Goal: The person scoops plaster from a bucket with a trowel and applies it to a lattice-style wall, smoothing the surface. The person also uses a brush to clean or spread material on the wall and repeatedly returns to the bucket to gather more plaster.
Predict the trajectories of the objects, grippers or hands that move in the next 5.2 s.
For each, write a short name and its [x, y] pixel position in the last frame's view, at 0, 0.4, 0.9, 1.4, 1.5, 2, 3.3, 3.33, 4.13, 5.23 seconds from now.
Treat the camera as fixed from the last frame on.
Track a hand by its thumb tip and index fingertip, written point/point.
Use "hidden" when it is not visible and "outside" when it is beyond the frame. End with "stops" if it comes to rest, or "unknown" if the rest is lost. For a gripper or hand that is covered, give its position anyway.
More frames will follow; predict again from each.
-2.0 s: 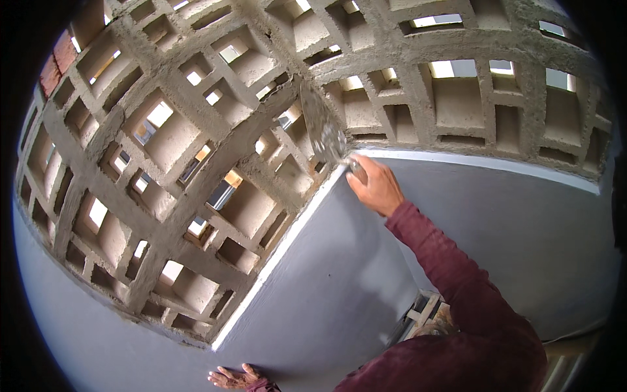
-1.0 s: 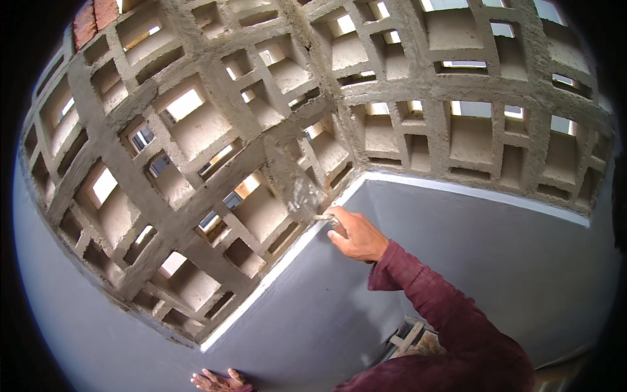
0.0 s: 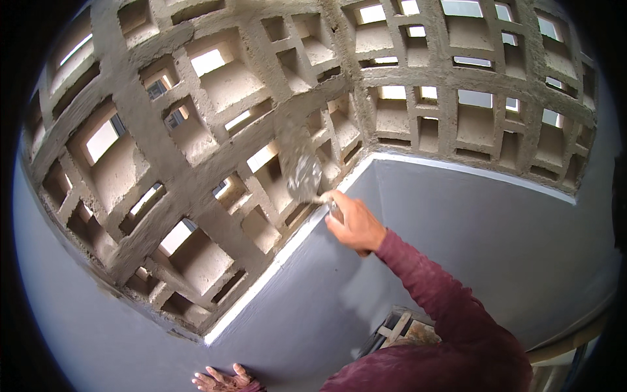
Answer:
metal trowel with wooden handle: [305, 178] [312, 174] [292, 184] [272, 205] [255, 231] [242, 239] [276, 199] [264, 208] [314, 157] [252, 253]
right hand: [333, 212]/[328, 195] [331, 209]/[326, 191] [316, 225]/[314, 205] [303, 241]/[302, 224] [296, 259]/[292, 240] [284, 270]/[276, 251] [308, 228]/[316, 222] [300, 236]/[309, 229] [333, 183]/[341, 180] [295, 285]/[301, 272]

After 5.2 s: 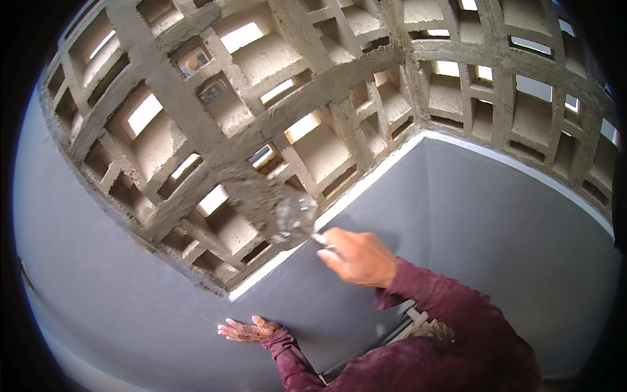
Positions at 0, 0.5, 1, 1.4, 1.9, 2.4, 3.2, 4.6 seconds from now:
metal trowel with wooden handle: [289, 218] [475, 335] [455, 353] [453, 354] [479, 294] [346, 132] [368, 122] [291, 186]
left hand: [256, 316]/[226, 320] [255, 304]/[228, 301] [278, 301]/[255, 290] [278, 298]/[256, 287] [268, 309]/[241, 305] unknown
right hand: [324, 254]/[333, 242] [481, 349]/[485, 350] [454, 354]/[458, 357] [452, 363]/[446, 368] [477, 324]/[476, 318] [382, 165]/[391, 153] [389, 150]/[401, 150] [315, 226]/[324, 217]

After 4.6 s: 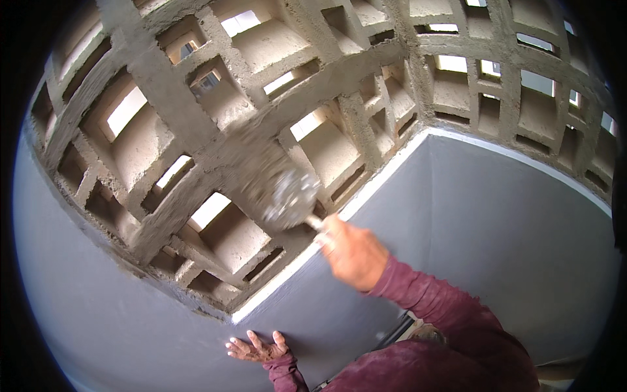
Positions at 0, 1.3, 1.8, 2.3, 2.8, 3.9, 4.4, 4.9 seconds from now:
metal trowel with wooden handle: [289, 196] [449, 86] [452, 64] [472, 84] [465, 188] [466, 351] [460, 347] [460, 347]
left hand: [277, 333]/[247, 330] [279, 334]/[250, 331] [279, 335]/[252, 331] [279, 335]/[252, 332] [277, 334]/[248, 331] [316, 364]/[296, 351] outside outside
right hand: [319, 240]/[329, 230] [481, 89]/[486, 113] [467, 46]/[483, 74] [505, 79]/[512, 105] [494, 208]/[481, 217] [456, 373]/[457, 371] [440, 371]/[444, 363] [454, 340]/[459, 342]

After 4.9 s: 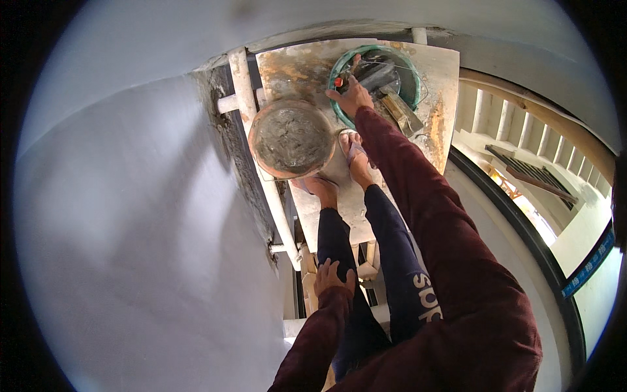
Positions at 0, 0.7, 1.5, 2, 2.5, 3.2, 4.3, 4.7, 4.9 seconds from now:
paintbrush with red-tipped handle: [341, 85] [382, 97] [421, 120] [399, 112] [381, 83] hidden hidden hidden hidden
left hand: [350, 272]/[336, 262] [354, 270]/[338, 261] [348, 270]/[334, 262] [342, 273]/[330, 264] [341, 251]/[330, 247] [247, 322]/[240, 305] outside stops
right hand: [335, 90]/[347, 83] [395, 102]/[395, 102] [424, 138]/[425, 131] [396, 128]/[397, 121] [389, 100]/[386, 92] unknown

